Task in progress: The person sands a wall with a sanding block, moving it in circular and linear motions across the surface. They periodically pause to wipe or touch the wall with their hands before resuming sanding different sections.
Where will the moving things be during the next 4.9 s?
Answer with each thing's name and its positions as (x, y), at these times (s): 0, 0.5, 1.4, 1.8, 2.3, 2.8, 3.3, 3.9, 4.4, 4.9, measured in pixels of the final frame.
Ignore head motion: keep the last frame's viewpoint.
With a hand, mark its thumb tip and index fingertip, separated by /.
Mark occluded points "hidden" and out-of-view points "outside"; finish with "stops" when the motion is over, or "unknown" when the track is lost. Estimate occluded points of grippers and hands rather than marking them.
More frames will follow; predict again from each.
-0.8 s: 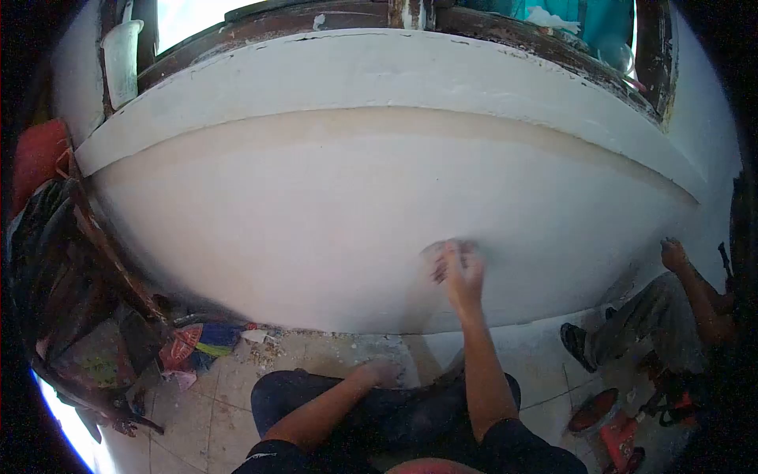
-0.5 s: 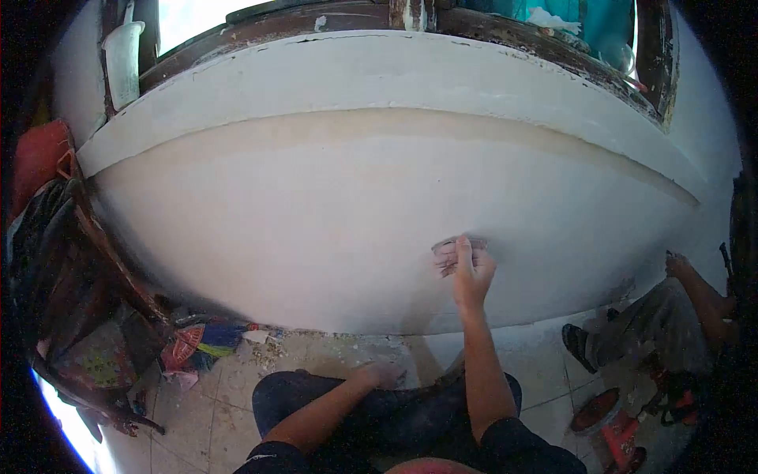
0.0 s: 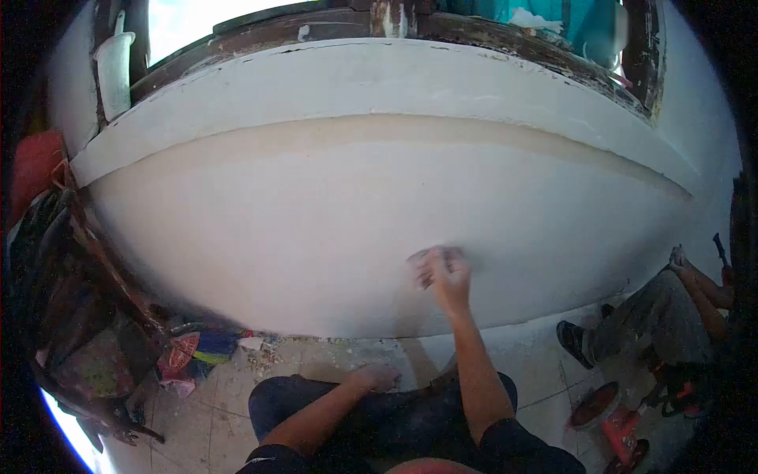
small gray sanding block: (431, 257) (425, 264) (447, 244) (442, 249) (467, 251) (447, 262) (430, 265) (463, 236) (437, 254) (433, 254)
left hand: (391, 380)/(392, 376) (390, 383)/(389, 379) (394, 383)/(390, 378) (401, 382)/(394, 374) (401, 385)/(389, 376) (412, 389)/(405, 386) (411, 389)/(407, 384) (406, 384)/(389, 380) (398, 388)/(384, 381) (387, 385)/(385, 382)
right hand: (434, 247)/(420, 262) (434, 248)/(423, 264) (448, 238)/(434, 254) (442, 240)/(430, 260) (466, 242)/(451, 263) (435, 257)/(428, 268) (430, 260)/(422, 268) (464, 231)/(451, 249) (442, 242)/(436, 254) (432, 245)/(428, 257)

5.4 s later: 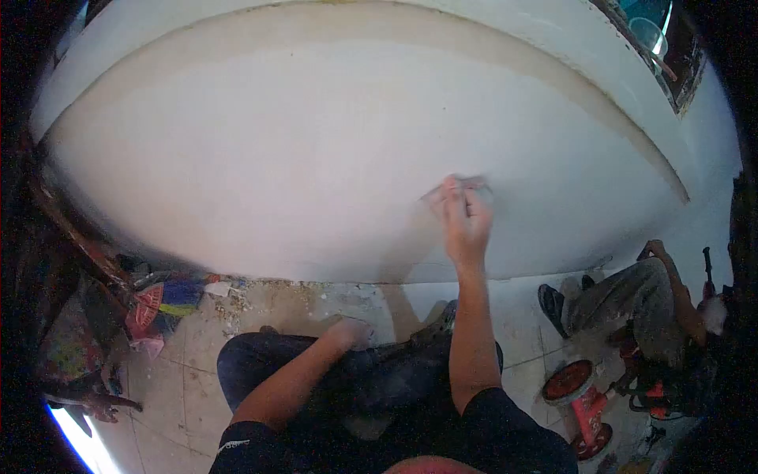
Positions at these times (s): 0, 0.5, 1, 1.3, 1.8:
small gray sanding block: (452, 191) (468, 187) (476, 176) (436, 193) (460, 187)
right hand: (442, 186)/(432, 199) (467, 180)/(453, 194) (486, 164)/(464, 189) (448, 179)/(429, 200) (476, 173)/(451, 193)

